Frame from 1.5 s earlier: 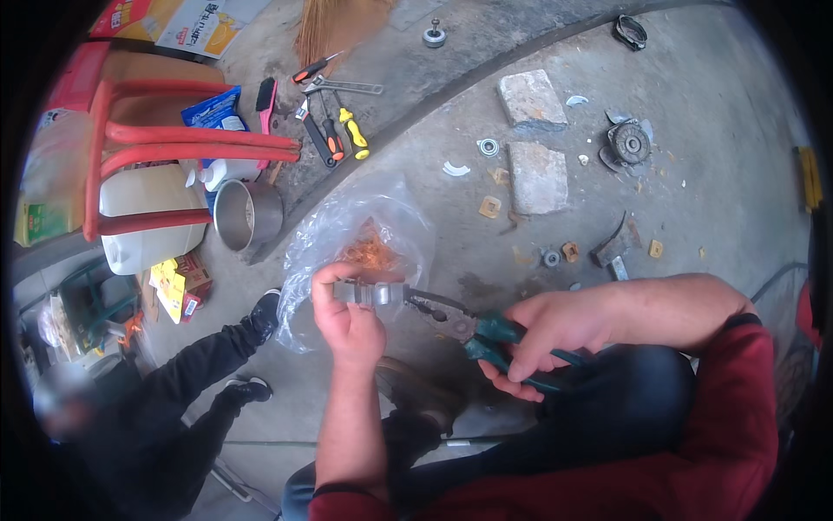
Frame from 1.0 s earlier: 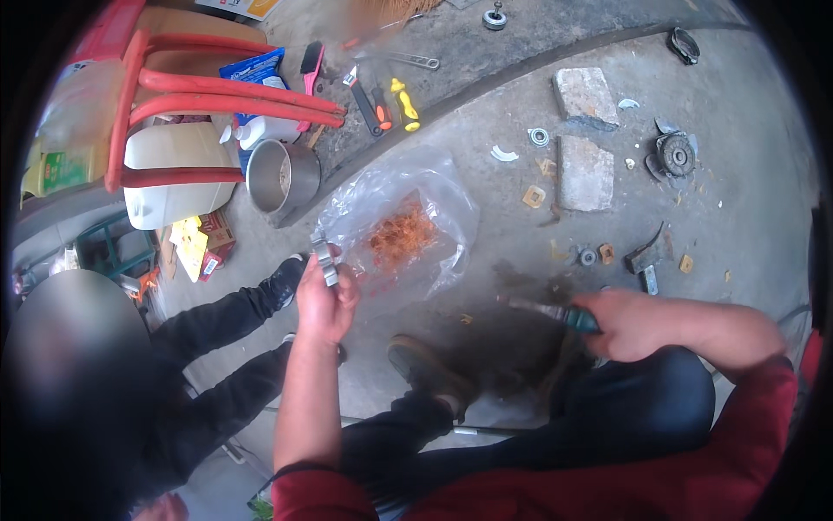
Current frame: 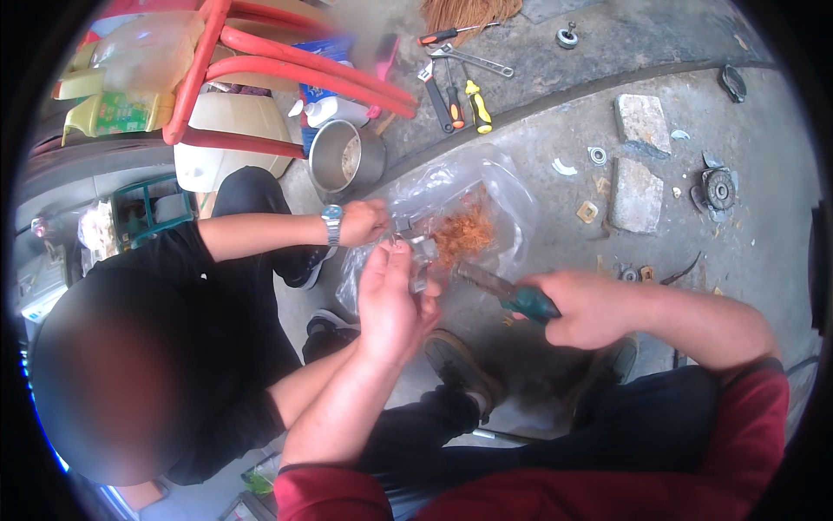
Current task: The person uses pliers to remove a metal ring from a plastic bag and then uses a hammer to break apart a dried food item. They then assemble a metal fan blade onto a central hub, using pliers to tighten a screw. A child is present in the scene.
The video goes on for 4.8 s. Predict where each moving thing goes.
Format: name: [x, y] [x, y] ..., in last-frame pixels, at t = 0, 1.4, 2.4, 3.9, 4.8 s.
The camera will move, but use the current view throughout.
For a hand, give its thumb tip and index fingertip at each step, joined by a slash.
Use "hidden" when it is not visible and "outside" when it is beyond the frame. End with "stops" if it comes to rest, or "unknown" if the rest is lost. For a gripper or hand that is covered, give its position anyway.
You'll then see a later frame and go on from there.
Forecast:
green-handled pliers: [517, 297] [509, 304] [522, 306] [528, 287] [522, 319]
metal ring with tabs: [414, 253] [438, 261] [444, 257] [449, 250] [451, 270]
left hand: [402, 247]/[415, 251] [447, 264]/[422, 263] [426, 262]/[451, 214] [443, 276]/[432, 254] [447, 299]/[426, 281]
right hand: [548, 328]/[526, 312] [535, 362]/[501, 346] [550, 354]/[522, 357] [552, 316]/[542, 289] [551, 370]/[528, 349]

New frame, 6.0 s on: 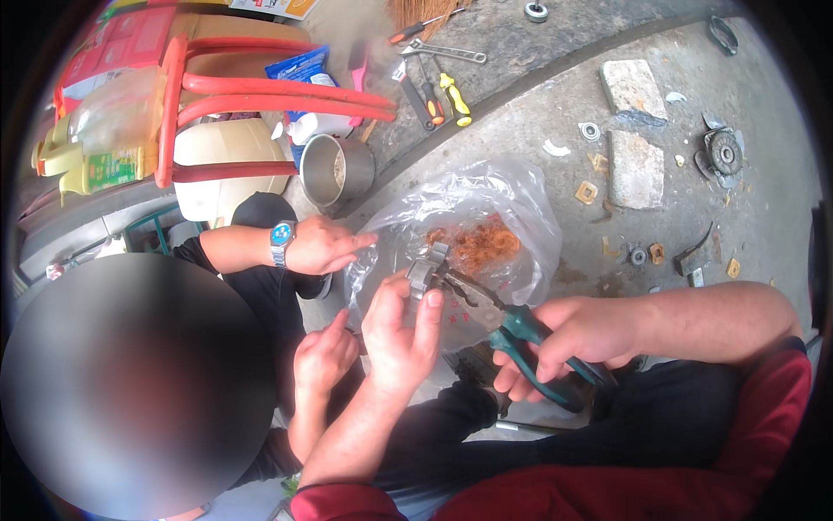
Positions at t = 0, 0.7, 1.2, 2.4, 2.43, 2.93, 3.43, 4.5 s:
green-handled pliers: [506, 323] [496, 327] [506, 345] [491, 298] [488, 297] [517, 281] [525, 273] [551, 206]
metal ring with tabs: [428, 270] [428, 268] [433, 302] [409, 261] [407, 261] [440, 259] [456, 256] [487, 230]
left hand: [437, 296]/[417, 288] [436, 294]/[426, 289] [381, 318]/[433, 257] [459, 264]/[403, 249] [458, 263]/[401, 251] [494, 276]/[419, 240] [440, 261]/[441, 233] [482, 235]/[477, 221]
right hand: [540, 374]/[504, 366] [535, 376]/[491, 375] [550, 383]/[516, 397] [502, 358]/[497, 347] [501, 357]/[495, 345] [529, 348]/[524, 336] [542, 333]/[520, 316] [571, 230]/[570, 203]

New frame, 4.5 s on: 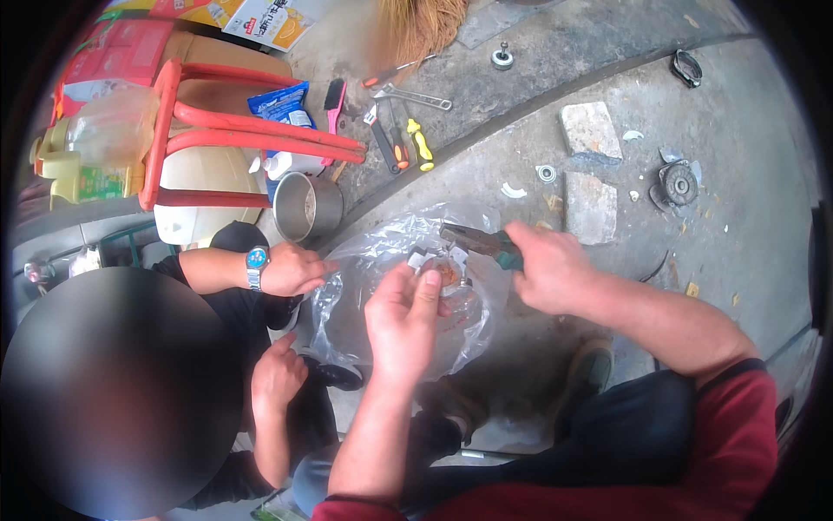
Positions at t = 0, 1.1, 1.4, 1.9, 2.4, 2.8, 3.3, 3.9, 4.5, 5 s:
green-handled pliers: [501, 249] [531, 289] [531, 261] [529, 321] [523, 268] [527, 321] [519, 272] [521, 311] [490, 397] [412, 420]
metal ring with tabs: [440, 272] [471, 286] [477, 280] [458, 299] [472, 291] [458, 299] [419, 311] [388, 358] [371, 323] [351, 326]
left hand: [435, 277]/[432, 264] [461, 289]/[461, 270] [466, 280]/[474, 271] [442, 288]/[451, 267] [466, 293]/[464, 283] [452, 285]/[456, 272] [421, 311]/[414, 299] [383, 376]/[376, 367] [342, 324]/[360, 325] [327, 333]/[348, 319]
right hand: [520, 270]/[519, 245] [543, 325]/[530, 305] [547, 283]/[541, 254] [548, 367]/[535, 358] [541, 296]/[532, 265] [552, 369]/[532, 364] [533, 296]/[526, 278] [545, 355]/[514, 329] [495, 463]/[469, 415] [420, 486]/[402, 437]

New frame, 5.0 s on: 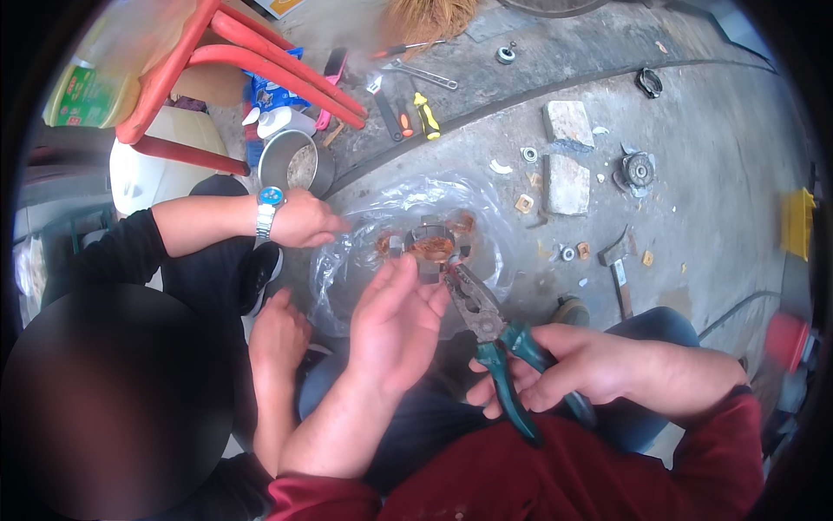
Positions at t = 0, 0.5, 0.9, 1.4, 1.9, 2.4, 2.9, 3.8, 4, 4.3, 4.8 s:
green-handled pliers: [498, 341] [518, 349] [537, 360] [482, 354] [500, 360] [519, 364] [515, 337] [499, 337] [500, 339] [499, 356] [522, 398]
metal ring with tabs: [431, 249] [436, 252] [363, 241] [383, 251] [405, 264] [409, 265] [407, 249] [423, 273] [423, 273] [414, 281] [425, 304]
left hand: [403, 259]/[422, 244] [397, 273]/[426, 261] [337, 274]/[353, 259] [343, 270]/[373, 246] [361, 283]/[390, 280] [380, 292]/[393, 279] [370, 264]/[393, 243] [404, 272]/[411, 278] [404, 271]/[414, 278] [399, 275]/[407, 271] [389, 307]/[418, 297]
right hand: [529, 404]/[480, 370] [578, 392]/[502, 395] [562, 423]/[519, 396] [540, 411]/[470, 390] [561, 391]/[499, 414] [550, 422]/[513, 410] [528, 394]/[500, 369] [500, 376]/[502, 360] [501, 375]/[502, 361] [502, 399]/[496, 381] [579, 447]/[512, 455]

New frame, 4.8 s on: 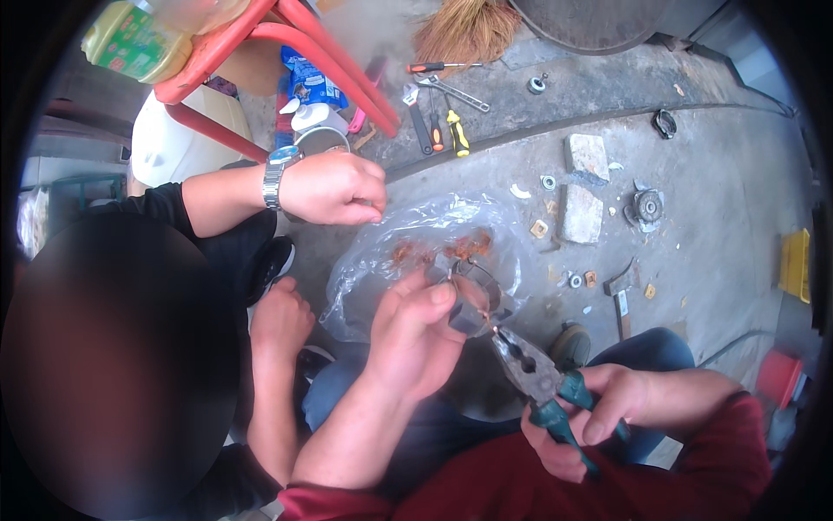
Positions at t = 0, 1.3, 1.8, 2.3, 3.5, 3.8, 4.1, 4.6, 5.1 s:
green-handled pliers: [552, 393] [538, 387] [552, 366] [558, 293] [554, 336] [552, 339] [550, 347] [550, 357] [559, 375]
metal ring with tabs: [471, 297] [482, 301] [451, 282] [394, 254] [462, 268] [459, 275] [463, 287] [483, 309] [487, 312]
left hand: [438, 296]/[463, 291] [463, 294]/[476, 303] [419, 259]/[434, 279] [366, 250]/[383, 251] [486, 306]/[430, 238] [473, 305]/[436, 232] [475, 313]/[451, 240] [490, 333]/[494, 260] [487, 345]/[518, 276]
right hand: [604, 439]/[540, 450] [552, 441]/[519, 416] [566, 421]/[523, 389] [604, 352]/[536, 321] [573, 394]/[533, 362] [575, 398]/[526, 353] [576, 407]/[522, 373] [590, 417]/[517, 387] [600, 429]/[533, 417]

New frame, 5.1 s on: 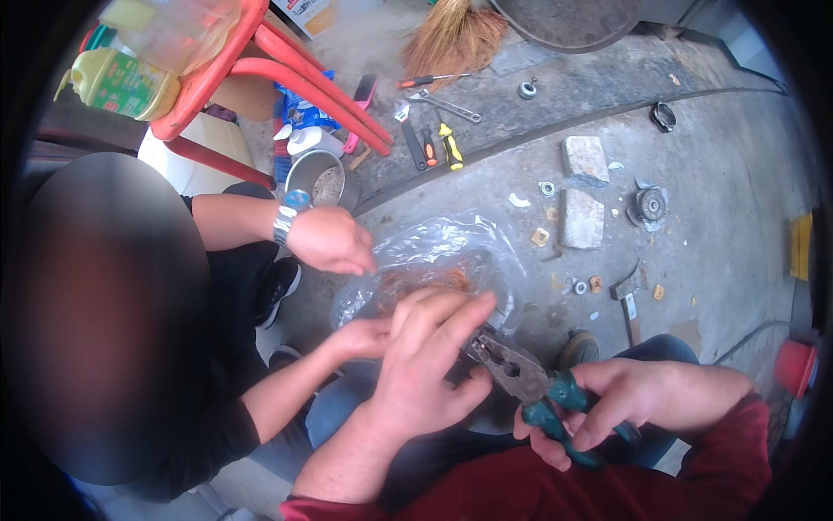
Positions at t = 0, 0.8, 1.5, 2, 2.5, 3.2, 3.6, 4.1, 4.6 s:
green-handled pliers: [543, 395] [542, 395] [548, 386] [560, 399] [567, 402] [511, 361] [545, 336] [544, 364] [551, 333]
metal ring with tabs: [466, 333] [470, 331] [464, 332] [489, 327] [464, 312] [360, 302] [393, 302] [451, 296] [440, 294]
left hand: [471, 364]/[492, 297] [436, 322]/[458, 309] [450, 331]/[447, 316] [465, 321]/[487, 300] [448, 301]/[451, 293] [307, 306]/[333, 284] [353, 303]/[371, 285] [417, 308]/[425, 278] [402, 302]/[416, 281]
right hand: [585, 450]/[517, 437] [558, 454]/[531, 435] [547, 430]/[531, 406] [596, 456]/[547, 456] [564, 431]/[538, 403] [567, 402]/[494, 393] [574, 402]/[510, 347] [572, 423]/[514, 374] [574, 405]/[519, 349]

